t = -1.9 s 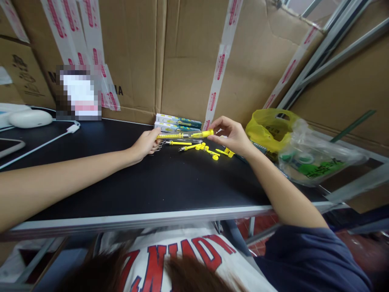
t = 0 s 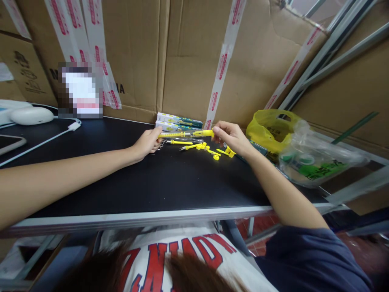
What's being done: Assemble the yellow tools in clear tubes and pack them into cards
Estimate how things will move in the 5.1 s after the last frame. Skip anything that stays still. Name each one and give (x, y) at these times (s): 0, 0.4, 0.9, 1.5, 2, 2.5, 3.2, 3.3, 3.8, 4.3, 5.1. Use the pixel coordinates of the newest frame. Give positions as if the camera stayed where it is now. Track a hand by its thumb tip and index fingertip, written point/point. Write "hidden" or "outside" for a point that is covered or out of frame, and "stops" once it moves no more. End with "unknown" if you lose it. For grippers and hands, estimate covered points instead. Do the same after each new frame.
small yellow end cap: (208, 148) (208, 148) (208, 148) (208, 148) (208, 147) (210, 145) (213, 130) stops
right hand: (212, 128)/(215, 137) (210, 139)/(213, 131) (206, 138)/(208, 132) (217, 157)/(215, 153) (211, 146)/(208, 143) (211, 146)/(210, 145) (211, 130)/(212, 129) (211, 131)/(212, 129) (210, 131)/(211, 129) (208, 135)/(213, 130) (212, 126)/(213, 134)

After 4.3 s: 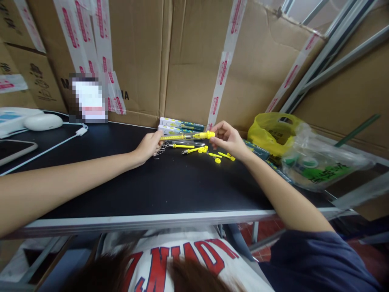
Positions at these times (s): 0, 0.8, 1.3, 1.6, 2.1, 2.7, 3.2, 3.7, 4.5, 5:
left hand: (162, 131)/(159, 143) (163, 131)/(159, 143) (163, 132)/(159, 144) (163, 132)/(160, 144) (163, 132)/(159, 144) (164, 132)/(160, 144) (164, 132)/(160, 143) (165, 131)/(162, 143) (169, 129)/(168, 145) (173, 131)/(167, 138)
right hand: (209, 139)/(214, 134) (213, 130)/(214, 138) (211, 132)/(214, 145) (214, 130)/(213, 144) (212, 132)/(214, 147) (211, 133)/(213, 148) (211, 136)/(215, 140) (206, 142)/(210, 136) (207, 143)/(208, 135) (209, 140)/(210, 134)

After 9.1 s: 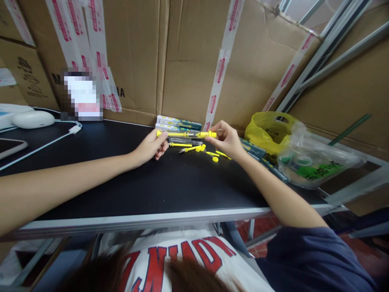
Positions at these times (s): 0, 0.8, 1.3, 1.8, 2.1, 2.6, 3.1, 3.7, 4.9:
left hand: (171, 132)/(165, 138) (169, 132)/(165, 138) (169, 131)/(164, 139) (169, 130)/(163, 139) (169, 130)/(163, 139) (169, 130)/(163, 140) (168, 127)/(163, 136) (173, 134)/(167, 134) (174, 141)/(169, 134)

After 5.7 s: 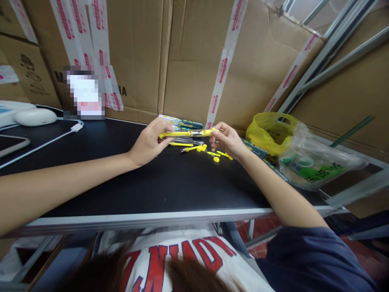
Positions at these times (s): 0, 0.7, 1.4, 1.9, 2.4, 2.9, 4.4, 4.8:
small yellow end cap: (216, 131) (219, 130) (215, 134) (212, 137) stops
left hand: (172, 138)/(172, 135) (175, 139)/(171, 130) (170, 130)/(167, 136) (169, 130)/(171, 127) (168, 126)/(169, 123) (169, 127)/(172, 128) (170, 129)/(174, 131) (170, 130)/(173, 132)
right hand: (213, 131)/(214, 131) (214, 133)/(215, 128) (205, 139)/(211, 133) (203, 143)/(208, 136) stops

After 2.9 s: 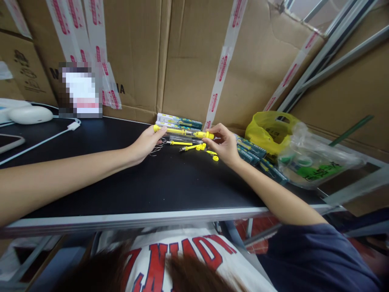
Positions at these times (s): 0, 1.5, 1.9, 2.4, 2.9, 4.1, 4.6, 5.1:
yellow tester screwdriver with clear tube: (184, 132) (184, 133) (184, 133) (184, 134) (184, 133) (184, 134) (185, 132) (172, 134)
small yellow end cap: (212, 136) (212, 136) (212, 136) (212, 136) (211, 136) (212, 136) (214, 133) (193, 112)
left hand: (168, 126)/(171, 126) (169, 128)/(173, 129) (169, 128)/(172, 130) (170, 128)/(172, 130) (170, 128)/(172, 130) (168, 130)/(171, 131) (172, 129)/(171, 132) (179, 132)/(179, 129)
right hand: (202, 141)/(209, 135) (203, 140)/(210, 136) (202, 140)/(210, 135) (204, 139)/(210, 136) (203, 139)/(209, 135) (204, 139)/(211, 136) (206, 135)/(212, 132) (188, 119)/(187, 112)

